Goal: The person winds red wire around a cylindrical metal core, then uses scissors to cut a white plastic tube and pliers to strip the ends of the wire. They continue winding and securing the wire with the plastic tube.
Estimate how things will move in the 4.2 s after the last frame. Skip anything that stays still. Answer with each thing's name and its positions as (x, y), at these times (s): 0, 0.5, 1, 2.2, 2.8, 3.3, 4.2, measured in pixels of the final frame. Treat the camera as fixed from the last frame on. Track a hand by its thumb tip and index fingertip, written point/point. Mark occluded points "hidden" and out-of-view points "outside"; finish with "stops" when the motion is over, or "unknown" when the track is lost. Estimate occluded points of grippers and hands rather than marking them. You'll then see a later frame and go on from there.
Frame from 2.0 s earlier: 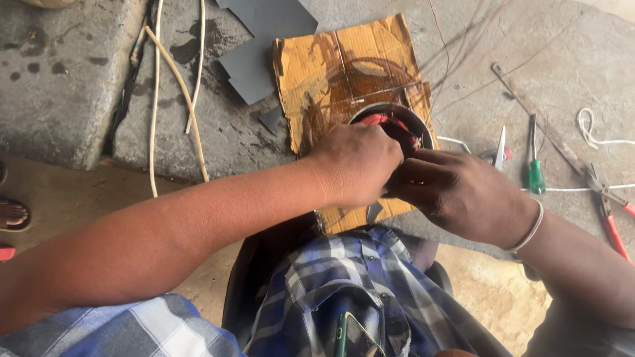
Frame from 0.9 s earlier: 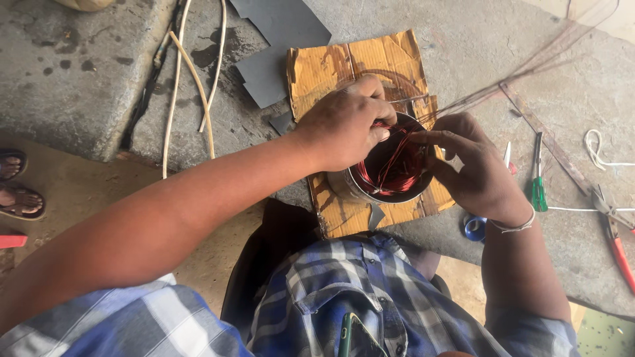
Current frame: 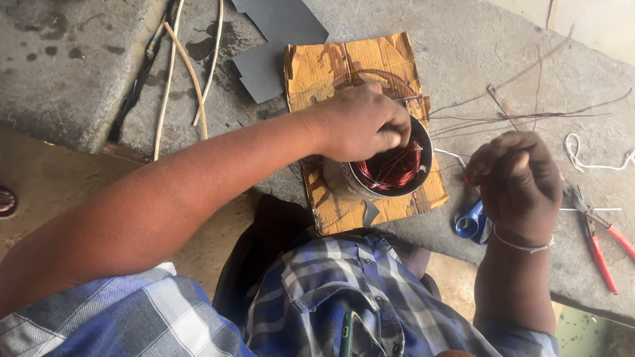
bunch of red copper wire leads: (501, 119) (489, 110) (475, 99) hidden (492, 119) (470, 121) (464, 95)
right hand: (521, 159)/(500, 159) (630, 212)/(611, 212) (527, 261)/(504, 242) (425, 132)/(422, 112) (427, 136)/(425, 131) (417, 174)/(416, 163) (387, 194)/(382, 188)

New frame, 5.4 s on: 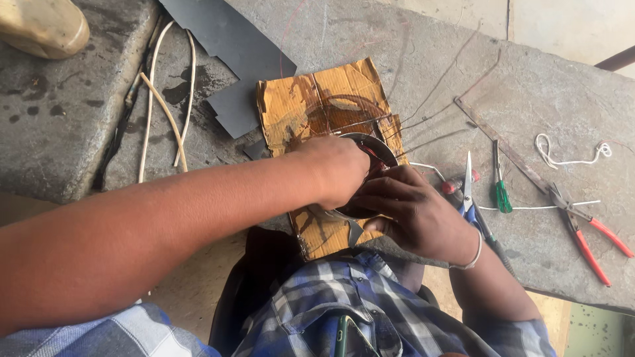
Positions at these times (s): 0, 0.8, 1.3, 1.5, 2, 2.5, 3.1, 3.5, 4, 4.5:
bunch of red copper wire leads: (427, 114) (424, 127) (430, 116) (434, 123) (425, 123) (422, 137) (418, 138) (429, 144) (410, 148) (426, 147)
left hand: (334, 191)/(339, 185) (338, 195)/(335, 192) (363, 157)/(348, 138) (354, 128)/(355, 124) (355, 153)/(340, 140) (358, 213)/(338, 206) (351, 214)/(344, 217) (402, 262)/(399, 255) (495, 245)/(484, 247) (387, 159)/(396, 155)
right hand: (367, 231)/(354, 204) (339, 223)/(350, 197) (414, 163)/(410, 148) (385, 157)/(384, 129) (421, 130)/(419, 132) (501, 186)/(522, 167) (425, 186)/(417, 167) (350, 174)/(344, 168) (422, 215)/(430, 187) (592, 193)/(591, 181)

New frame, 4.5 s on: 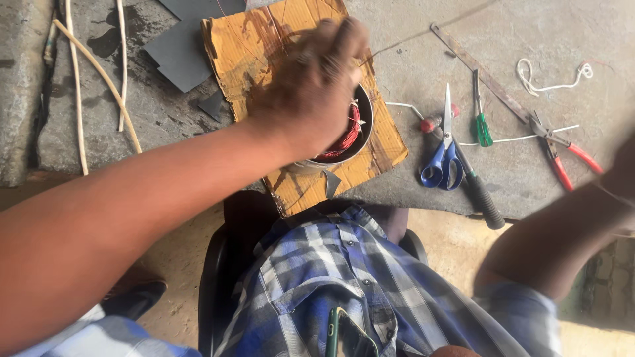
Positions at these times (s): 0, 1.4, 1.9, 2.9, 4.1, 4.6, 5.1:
long thin white plastic tube: (501, 141) (503, 91) (390, 129) (396, 111) (356, 80) (410, 97) (462, 113)
bunch of red copper wire leads: (392, 47) (314, 39) stops
left hand: (350, 66)/(358, 55) (503, 132)/(501, 95) (329, 139)/(338, 127) (326, 144)/(324, 141) (325, 145)/(324, 147) (359, 179)/(368, 172) (412, 180)/(418, 153)
right hand: (567, 86)/(566, 73) (533, 92)/(539, 84) (438, 109)/(435, 102) (436, 84)/(431, 82) (345, 55)/(338, 48) (435, 100)/(427, 102) (436, 187)/(440, 183)

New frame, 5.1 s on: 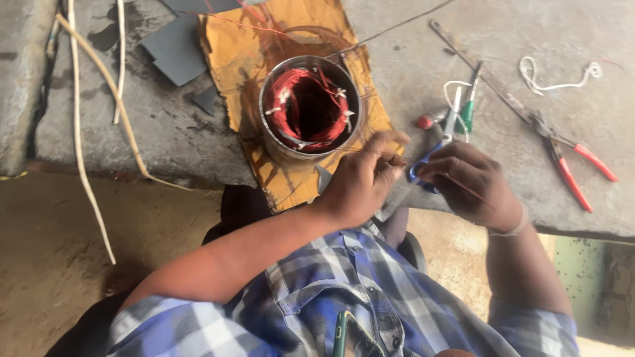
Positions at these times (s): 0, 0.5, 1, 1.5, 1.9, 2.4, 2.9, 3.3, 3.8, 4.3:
blue-handled scissors: (443, 142) (443, 142) (443, 142) (439, 146) (455, 176) (432, 178) (442, 180) (433, 197) (442, 184) (448, 159)
long thin white plastic tube: (451, 99) (443, 147) (448, 126) (446, 79) (466, 79) (480, 127) (430, 120) (424, 130) (443, 116) (443, 116)
bunch of short white tube pieces: hidden hidden hidden hidden hidden hidden hidden hidden (435, 154) (375, 187)
left hand: (399, 169)/(405, 140) (420, 164)/(422, 147) (432, 140)/(439, 130) (417, 118)/(423, 117) (422, 108)/(424, 101) (428, 133)/(429, 128) (424, 107)/(429, 105) (402, 99)/(411, 94) (405, 135)/(414, 136) (376, 167)/(383, 168)
right hand: (425, 178)/(429, 172) (454, 147)/(460, 146) (462, 141)/(461, 138) (426, 164)/(450, 152) (451, 186)/(465, 171) (436, 206)/(418, 194) (456, 214)/(426, 201) (466, 228)/(408, 219) (481, 213)/(419, 207) (444, 191)/(436, 176)

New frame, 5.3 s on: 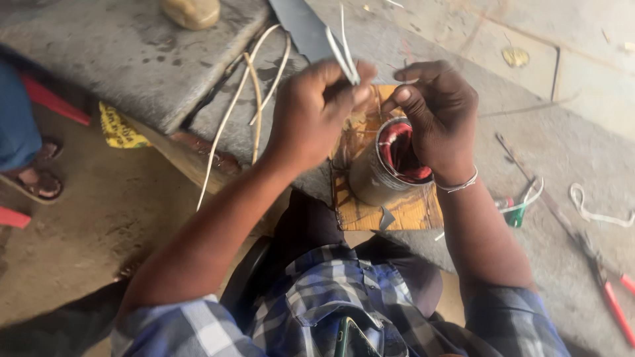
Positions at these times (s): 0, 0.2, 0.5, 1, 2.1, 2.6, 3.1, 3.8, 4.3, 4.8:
red-handled pliers: (605, 277) (605, 277) (605, 277) (605, 277) (605, 277) (595, 263) (551, 288) (507, 236) (505, 236) (511, 246)
bunch of short white tube pieces: (343, 58) (340, 24) (344, 19) (341, 23) (533, 179) (518, 182) (523, 195) (524, 204) (525, 205) (522, 190)
bunch of red copper wire leads: (397, 84) (386, 66) (384, 65) (382, 66) (414, 90) stops
left hand: (367, 90)/(372, 74) (366, 51)/(368, 37) (362, 37)/(364, 27) (361, 41)/(360, 33) (522, 192)/(512, 179) (516, 187)/(503, 188) (520, 195)/(513, 195) (516, 199)/(514, 192) (515, 200)/(515, 192) (521, 192)/(522, 190)
right hand: (400, 89)/(402, 84) (388, 77)/(388, 79) (381, 74)/(385, 78) (378, 74)/(382, 79) (555, 215)/(561, 212) (573, 262)/(615, 252) (534, 300)/(542, 271) (477, 253)/(494, 230) (476, 251)/(495, 229) (495, 265)/(496, 236)

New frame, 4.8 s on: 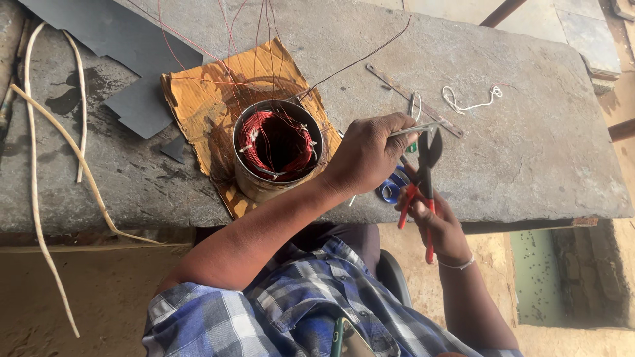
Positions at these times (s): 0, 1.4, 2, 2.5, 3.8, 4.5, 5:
red-handled pliers: (424, 180) (431, 162) (431, 160) (434, 162) (438, 166) (455, 144) (499, 181)
bunch of short white tube pieces: (414, 129) (413, 135) (414, 132) (414, 133) (419, 142) (414, 135) (466, 117)
left hand: (414, 132)/(414, 128) (411, 135)/(406, 133) (412, 135)/(414, 126) (412, 136)/(416, 125) (415, 145)/(418, 136) (410, 140)/(417, 134) (402, 145)/(410, 110)
right hand: (417, 207)/(407, 171) (414, 169)/(450, 145) (413, 171)/(449, 136) (412, 174)/(447, 143) (418, 171)/(449, 142) (435, 154)/(469, 124) (458, 118)/(452, 120)

